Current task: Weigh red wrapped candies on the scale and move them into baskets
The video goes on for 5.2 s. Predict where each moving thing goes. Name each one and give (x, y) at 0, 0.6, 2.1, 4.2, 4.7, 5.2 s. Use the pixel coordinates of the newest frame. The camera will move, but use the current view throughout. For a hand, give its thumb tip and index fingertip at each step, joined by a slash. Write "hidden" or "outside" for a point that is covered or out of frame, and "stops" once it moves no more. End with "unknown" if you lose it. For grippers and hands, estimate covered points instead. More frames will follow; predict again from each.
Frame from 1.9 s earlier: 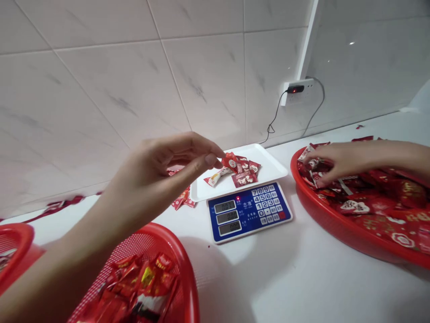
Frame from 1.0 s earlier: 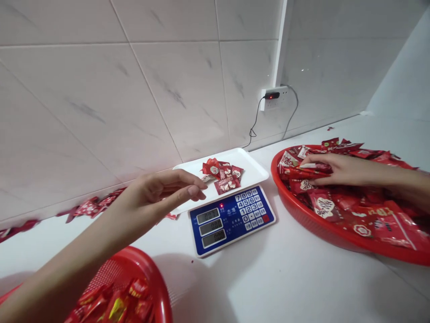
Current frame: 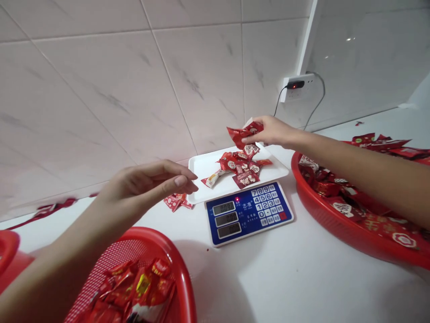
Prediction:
small handful of red wrapped candies: (245, 135) (244, 131) (245, 155) hidden hidden hidden
left hand: (189, 179)/(197, 184) (194, 184)/(200, 189) (197, 192)/(204, 199) (249, 192)/(224, 149) (248, 188)/(230, 148) (251, 179)/(242, 151)
right hand: (241, 143)/(244, 136) (237, 138)/(239, 130) (239, 166)/(235, 161) (268, 181)/(251, 149) (245, 182)/(234, 158) (243, 178)/(235, 152)

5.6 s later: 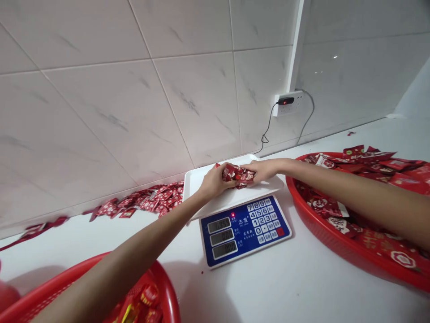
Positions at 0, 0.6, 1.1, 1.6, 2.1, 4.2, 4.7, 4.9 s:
bunch of red wrapped candies: (237, 175) (222, 176) (215, 166) (184, 151) (181, 159) (216, 177) (213, 180) (189, 170)
dark red square candy packet: hidden hidden hidden (227, 186) (213, 183) hidden hidden hidden
left hand: (237, 183)/(233, 170) (222, 177)/(218, 171) (218, 171)/(216, 163) (197, 153)/(190, 154) (190, 163)/(181, 167) (229, 183)/(220, 176) (223, 188)/(216, 171) (204, 177)/(193, 173)
right hand: (248, 190)/(236, 176) (239, 200)/(229, 173) (221, 183)/(222, 175) (221, 181)/(222, 182) (220, 187)/(221, 186) (222, 159)/(211, 168) (215, 158)/(204, 165) (213, 152)/(209, 153)

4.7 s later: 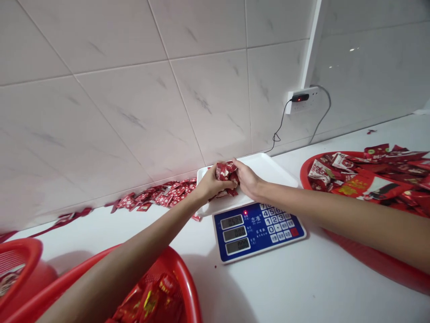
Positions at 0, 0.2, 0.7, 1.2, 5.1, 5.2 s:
bunch of red wrapped candies: (226, 177) (204, 167) (214, 177) (232, 177) hidden hidden
handful of red candy packets: hidden hidden hidden hidden (366, 214) (353, 200)
left hand: (236, 185)/(229, 169) (219, 174)/(208, 169) (225, 180)/(219, 175) (243, 180)/(235, 177) (216, 202)/(218, 203) (215, 203)/(217, 205)
right hand: (229, 155)/(216, 162) (226, 150)/(221, 151) (222, 171)/(219, 172) (235, 168)/(230, 167) (365, 225)/(338, 217) unknown

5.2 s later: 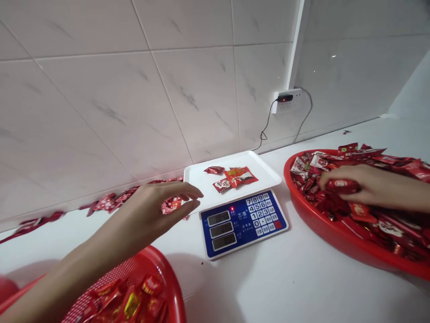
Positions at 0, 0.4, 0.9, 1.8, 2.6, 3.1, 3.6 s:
handful of red candy packets: (327, 194) (281, 146) (234, 144) hidden hidden hidden hidden
left hand: (199, 200)/(202, 202) (195, 200)/(198, 201) (188, 203)/(192, 204) (189, 208)/(193, 211) (215, 186)/(210, 166) (213, 197)/(211, 186) (195, 200)/(198, 191)

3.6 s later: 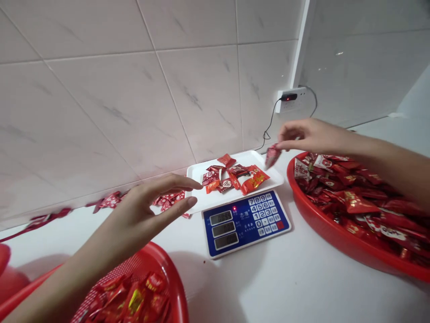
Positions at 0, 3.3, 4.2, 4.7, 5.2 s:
bunch of red and orange wrapped candies: (233, 176) (237, 173) (235, 169) (209, 154) (201, 150)
left hand: (198, 199)/(201, 190) (243, 184)/(240, 169) (236, 180)/(238, 164) (224, 164)/(222, 155) (216, 156)/(212, 152)
right hand: (274, 148)/(279, 148) (230, 160)/(233, 150) (327, 177)/(316, 168) (353, 225)/(300, 188) (229, 185)/(213, 178)

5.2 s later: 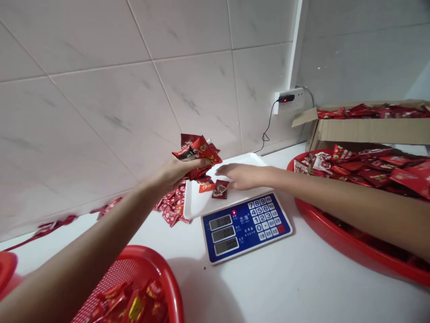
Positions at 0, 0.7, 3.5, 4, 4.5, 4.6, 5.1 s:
bunch of red and orange wrapped candies: (198, 156) (183, 161) hidden hidden hidden hidden hidden
dark red square candy packet: (220, 189) (200, 186) hidden hidden hidden hidden hidden
handful of red and gold wrapped candies: hidden hidden hidden (235, 165) (228, 185) stops
left hand: (212, 161)/(209, 157) (199, 170)/(195, 165) unknown
right hand: (228, 189)/(212, 183) (195, 189)/(198, 188) unknown

